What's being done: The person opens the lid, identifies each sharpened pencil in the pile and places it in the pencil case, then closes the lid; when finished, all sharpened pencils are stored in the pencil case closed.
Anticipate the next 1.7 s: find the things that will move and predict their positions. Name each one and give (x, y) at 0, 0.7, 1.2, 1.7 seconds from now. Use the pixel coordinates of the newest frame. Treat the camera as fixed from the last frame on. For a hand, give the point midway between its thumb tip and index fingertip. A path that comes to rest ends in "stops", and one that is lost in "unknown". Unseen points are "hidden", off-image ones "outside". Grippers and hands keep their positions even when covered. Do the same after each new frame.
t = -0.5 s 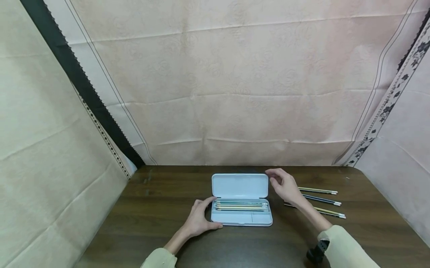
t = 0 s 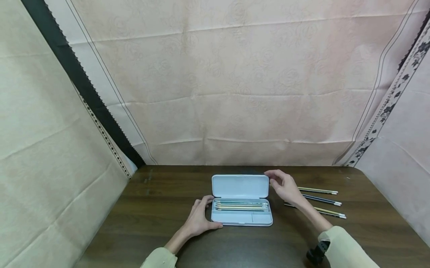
right hand: (267, 177) (266, 183) (266, 189) unknown

